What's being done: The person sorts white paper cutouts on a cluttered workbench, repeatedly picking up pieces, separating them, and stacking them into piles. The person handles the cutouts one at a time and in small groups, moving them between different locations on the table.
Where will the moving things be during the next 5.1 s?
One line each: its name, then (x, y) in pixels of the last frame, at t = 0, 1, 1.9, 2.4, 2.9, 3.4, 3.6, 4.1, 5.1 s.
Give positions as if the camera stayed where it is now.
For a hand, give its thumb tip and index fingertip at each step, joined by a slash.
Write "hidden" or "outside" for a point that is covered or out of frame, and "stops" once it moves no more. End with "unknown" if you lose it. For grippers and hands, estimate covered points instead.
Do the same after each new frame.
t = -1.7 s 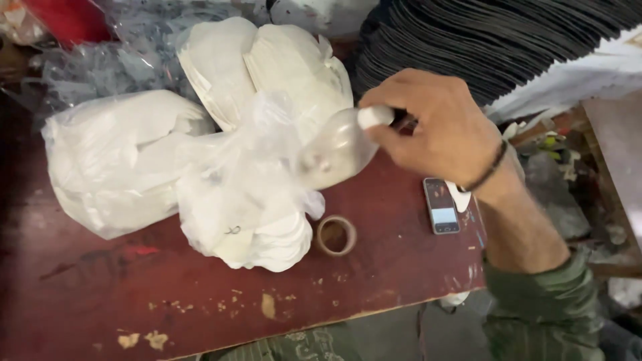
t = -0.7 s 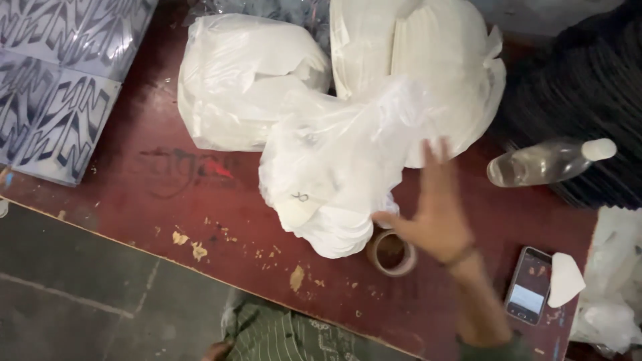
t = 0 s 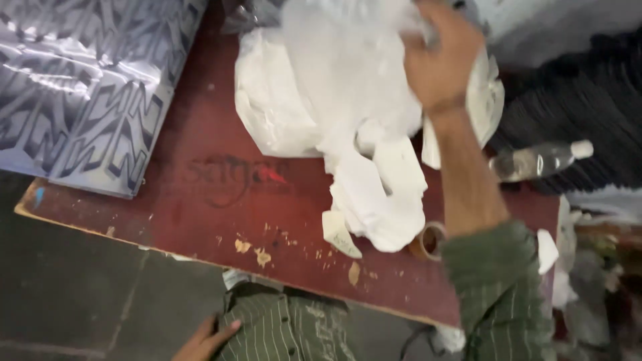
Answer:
translucent white plastic bag: (353, 65) (322, 94) stops
small batch of white paper cutouts: hidden hidden hidden hidden (370, 181) (349, 158) (222, 195) (228, 236) (228, 236)
left hand: (237, 322)/(223, 311) (224, 337)/(207, 325) (268, 358)/(260, 345) outside outside/(278, 351) (271, 343)/(253, 315) (260, 331)/(246, 303) (227, 309)/(218, 280) (277, 331)/(267, 314)
right hand: (413, 40)/(421, 19) (343, 351)/(336, 343) (391, 351)/(385, 326) (394, 230)/(410, 201) (393, 220)/(384, 186) (399, 161)/(388, 136) (303, 219)/(268, 212) (313, 274)/(311, 244) (398, 223)/(367, 195)

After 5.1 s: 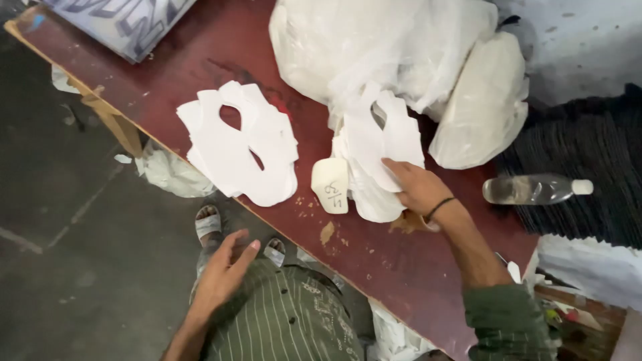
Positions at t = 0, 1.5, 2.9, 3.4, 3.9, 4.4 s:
small batch of white paper cutouts: (241, 143) (218, 155) (221, 145) (223, 143) (250, 137) (192, 134)
aligned bundle of white paper cutouts: hidden hidden (98, 204) (19, 226) (133, 230) (123, 208)
left hand: (253, 246)/(244, 232) (197, 236)/(194, 215) (117, 232)/(156, 203) (91, 243)/(107, 238) (89, 240)/(132, 222) (106, 222)/(166, 204)
right hand: (396, 196)/(380, 161) (272, 175)/(277, 167) (170, 252)/(146, 238) (234, 218)/(215, 179) (225, 194)/(232, 163) (203, 210)/(197, 193)

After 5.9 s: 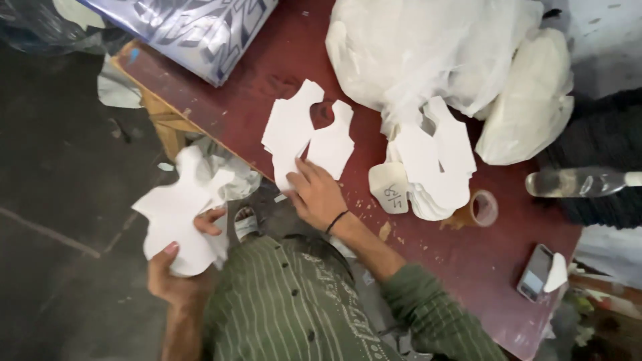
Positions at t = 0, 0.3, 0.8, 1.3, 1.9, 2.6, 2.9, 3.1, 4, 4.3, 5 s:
aligned bundle of white paper cutouts: (183, 214) (179, 221) (207, 213) (226, 208) (181, 224) (207, 218) (200, 212) (193, 222) (226, 204) (221, 214) (208, 231)
small batch of white paper cutouts: hidden hidden hidden hidden hidden hidden hidden hidden (462, 143) (454, 151) (307, 139)
left hand: (176, 242)/(192, 196) (174, 248)/(188, 203) (195, 233)/(214, 201) (213, 235)/(207, 184) (162, 251)/(153, 186) (193, 237)/(189, 190) (160, 237)/(175, 198) (183, 238)/(176, 189) (208, 221)/(213, 173) (203, 232)/(206, 181) (191, 246)/(191, 195)
right hand: (291, 183)/(297, 166) (348, 146)/(344, 138) (291, 196)/(284, 168) (307, 181)/(302, 169) (336, 160)/(331, 142) (284, 210)/(289, 182) (285, 215)/(280, 184) (305, 197)/(295, 183) (494, 172)/(509, 149) (534, 128)/(535, 117) (303, 192)/(300, 176)

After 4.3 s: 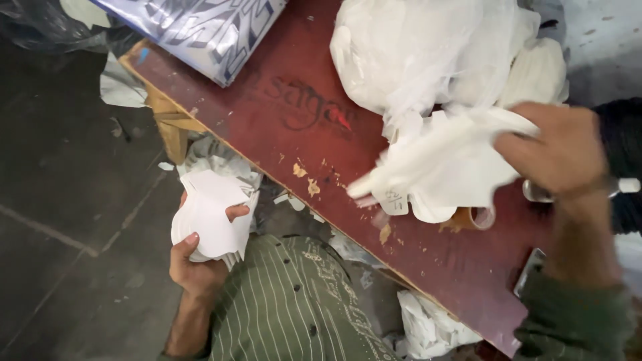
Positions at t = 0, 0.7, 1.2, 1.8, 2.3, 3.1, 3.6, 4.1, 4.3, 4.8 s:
aligned bundle of white paper cutouts: (213, 216) (199, 232) (253, 192) (148, 227) (206, 226) (197, 217) (236, 193) (195, 221) (207, 223) (221, 215)
small batch of white paper cutouts: (446, 155) (300, 142) (305, 142) stops
left hand: (194, 233)/(198, 182) (180, 247)/(182, 196) (222, 233)/(218, 177) (100, 255)/(138, 203) (178, 240)/(191, 195) (188, 240)/(201, 199) (219, 239)/(197, 185) (176, 243)/(171, 188) (190, 239)/(187, 188) (211, 235)/(200, 187)
right hand: (524, 134)/(525, 123) (296, 195)/(294, 178) (265, 225)/(259, 212) (283, 194)/(287, 170) (294, 173)/(293, 170) (290, 180)/(291, 169) (271, 225)/(263, 210) (299, 179)/(295, 165) (309, 173)/(303, 169) (255, 217)/(251, 206)

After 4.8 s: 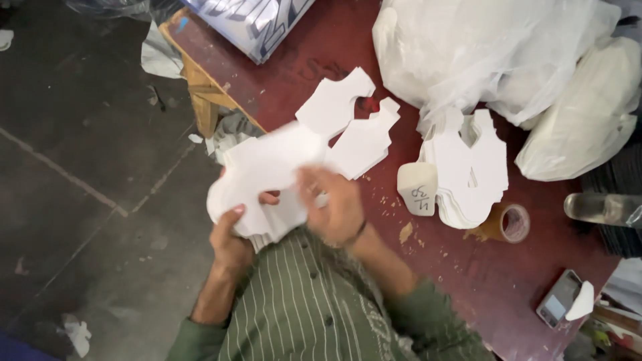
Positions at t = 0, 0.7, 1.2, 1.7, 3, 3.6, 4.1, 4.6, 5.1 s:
aligned bundle of white paper cutouts: (256, 193) (264, 180) (224, 194) (269, 187) (238, 193) (224, 192) (251, 179) (266, 180) (247, 193)
small batch of white paper cutouts: (348, 122) (348, 122) (348, 122) (348, 122) (346, 128) (390, 152) hidden hidden hidden
thick batch of white paper cutouts: hidden hidden hidden hidden hidden hidden (481, 137) (494, 150) (536, 95)
left hand: (246, 212)/(237, 163) (250, 223)/(234, 164) (217, 218)/(203, 160) (258, 216)/(241, 165) (233, 215)/(216, 160) (193, 205)/(202, 159) (236, 193)/(245, 151) (248, 194)/(249, 145) (232, 210)/(230, 156)
right hand: (290, 199)/(286, 186) (285, 214)/(279, 203) (336, 163)/(330, 156) (297, 209)/(287, 190) (359, 160)/(354, 150) (378, 171)/(373, 158) (415, 184)/(421, 152) (526, 185)/(539, 163) (609, 104)/(624, 78)

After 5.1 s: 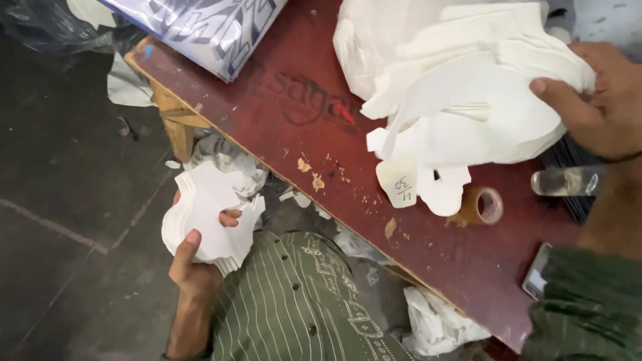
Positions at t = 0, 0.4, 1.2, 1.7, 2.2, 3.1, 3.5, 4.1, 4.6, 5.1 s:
aligned bundle of white paper cutouts: (211, 218) (205, 221) (212, 219) (202, 217) (197, 217) (217, 217) (195, 222) (210, 223) (211, 219) (239, 209)
thick batch of white paper cutouts: (476, 90) (336, 132) (316, 136) stops
left hand: (196, 237)/(190, 181) (193, 237)/(184, 187) (213, 234)/(196, 184) (182, 242)/(186, 186) (165, 248)/(171, 186) (205, 253)/(204, 200) (178, 254)/(170, 187) (213, 253)/(191, 184) (198, 247)/(190, 186) (221, 254)/(201, 188)
right hand: (541, 92)/(551, 67) (324, 181)/(322, 161) (309, 168)/(309, 160) (297, 190)/(299, 176) (332, 187)/(320, 167) (255, 275)/(228, 241) (315, 188)/(308, 173) (350, 150)/(344, 142) (318, 182)/(312, 167) (282, 237)/(271, 212)

